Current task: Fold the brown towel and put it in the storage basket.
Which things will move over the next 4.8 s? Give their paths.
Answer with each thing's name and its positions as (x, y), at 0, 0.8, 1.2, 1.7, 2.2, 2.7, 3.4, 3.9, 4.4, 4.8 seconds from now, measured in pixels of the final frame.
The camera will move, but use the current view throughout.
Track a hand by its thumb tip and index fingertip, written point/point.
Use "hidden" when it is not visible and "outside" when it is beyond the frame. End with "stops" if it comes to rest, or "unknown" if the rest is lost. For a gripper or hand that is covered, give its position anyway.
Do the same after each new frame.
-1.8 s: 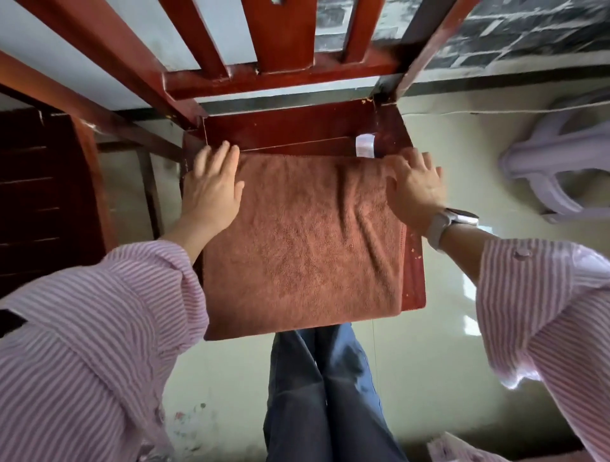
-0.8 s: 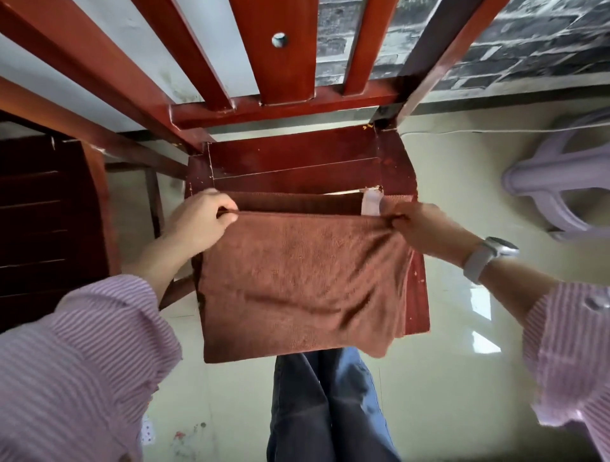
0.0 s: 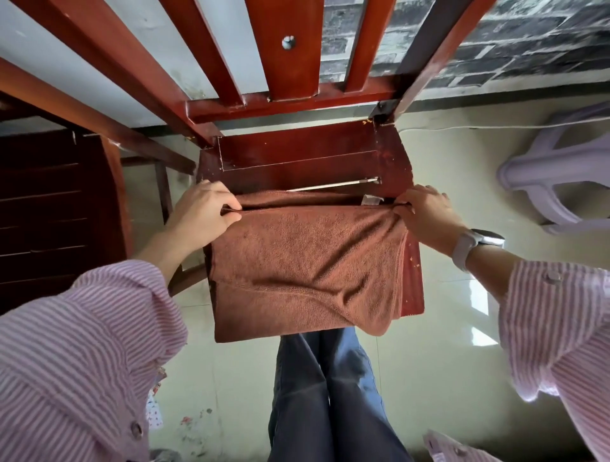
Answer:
brown towel: (307, 267) (377, 397) hidden hidden hidden hidden hidden hidden hidden hidden
left hand: (238, 212)/(238, 206) (153, 336)/(147, 335) (309, 245)/(323, 129) unknown
right hand: (399, 201)/(395, 200) outside unknown

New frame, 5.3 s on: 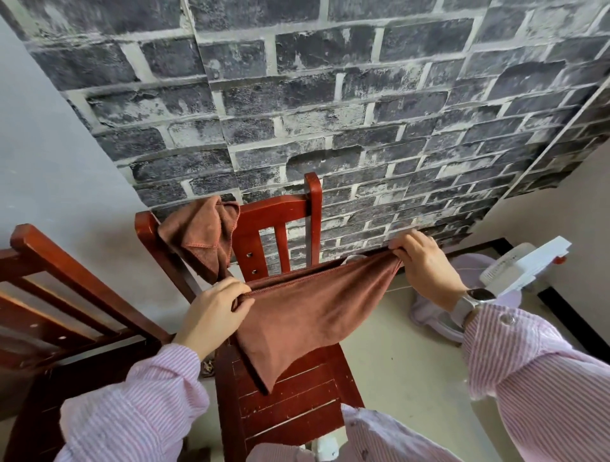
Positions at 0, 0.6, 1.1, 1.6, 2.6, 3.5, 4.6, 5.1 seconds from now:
brown towel: (310, 310) (320, 318) (324, 310) (326, 314) (315, 341) (286, 320) (272, 305) (263, 314)
left hand: (251, 300)/(249, 294) (282, 330)/(290, 307) (274, 311)/(271, 311) (278, 322)/(254, 339) (251, 356)/(233, 362) (211, 324)/(212, 315) (195, 314)/(192, 311) (181, 311)/(176, 304)
right hand: (398, 248)/(393, 247) (409, 235)/(403, 232) (414, 240)/(408, 236) (410, 239)/(404, 236) (383, 266)/(378, 266) (383, 276)/(377, 278) (360, 260)/(352, 255) (356, 262)/(346, 265)

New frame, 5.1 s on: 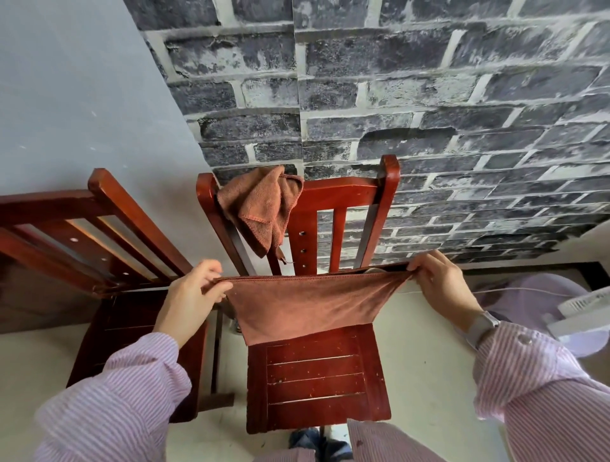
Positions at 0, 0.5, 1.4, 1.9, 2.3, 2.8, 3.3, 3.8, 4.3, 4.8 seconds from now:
brown towel: (310, 305) (314, 299) (301, 300) (302, 277) (306, 336) (313, 364) (312, 347) (314, 345) stops
left hand: (229, 283)/(226, 276) (222, 293)/(224, 291) (213, 290)/(218, 277) (218, 275)/(216, 269) (241, 385)/(245, 376) (257, 418)/(257, 415) (257, 332)/(257, 328) (257, 319)/(257, 318) (265, 313)/(262, 314) (261, 316)/(263, 313)
right hand: (423, 269)/(410, 269) (417, 265)/(416, 262) (413, 268)/(410, 267) (404, 244)/(404, 242) (387, 369)/(392, 373) (386, 425)/(385, 424) (364, 323)/(363, 319) (364, 309)/(365, 307) (357, 314)/(360, 306) (360, 307)/(356, 304)

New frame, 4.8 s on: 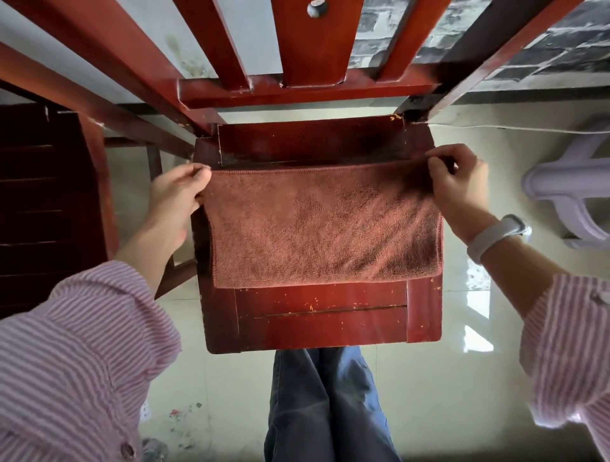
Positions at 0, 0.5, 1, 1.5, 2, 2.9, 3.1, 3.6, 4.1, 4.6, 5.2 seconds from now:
brown towel: (322, 225) (324, 222) (319, 223) (324, 221) (321, 221) (293, 210) (270, 219) (262, 225) (249, 234) (237, 235) (260, 216)
left hand: (208, 172)/(211, 164) (216, 157)/(205, 154) (215, 203)/(193, 184) (278, 224)/(268, 188) (309, 252)/(299, 214) (239, 228)/(262, 226) (224, 244)/(232, 243) (244, 265)/(236, 251) (212, 274)/(214, 269) (203, 272)/(199, 271) (255, 255)/(240, 218)
right hand: (434, 159)/(423, 152) (424, 155)/(424, 142) (356, 203)/(352, 169) (377, 221)/(374, 186) (428, 223)/(434, 220) (299, 231)/(299, 223) (281, 225)/(271, 216) (239, 160)/(242, 140) (212, 173)/(214, 168) (222, 179)/(216, 155) (276, 246)/(269, 213)

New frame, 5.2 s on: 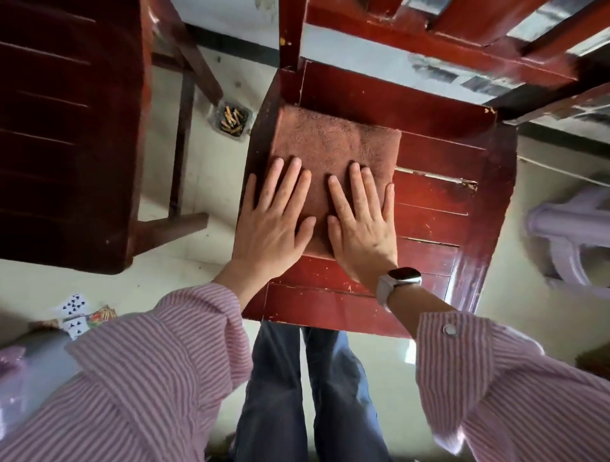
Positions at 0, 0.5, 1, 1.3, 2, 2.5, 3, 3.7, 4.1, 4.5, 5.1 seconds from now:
brown towel: (326, 176) (335, 188) (383, 217) (383, 218) outside outside outside outside outside outside outside
left hand: (308, 217)/(302, 173) (336, 133)/(331, 106) (347, 183)/(322, 170) (355, 171)/(343, 175) outside outside outside outside outside outside outside
right hand: (334, 214)/(335, 175) (368, 231)/(381, 237) (434, 234)/(435, 236) (433, 230)/(432, 234) outside outside outside outside outside outside outside

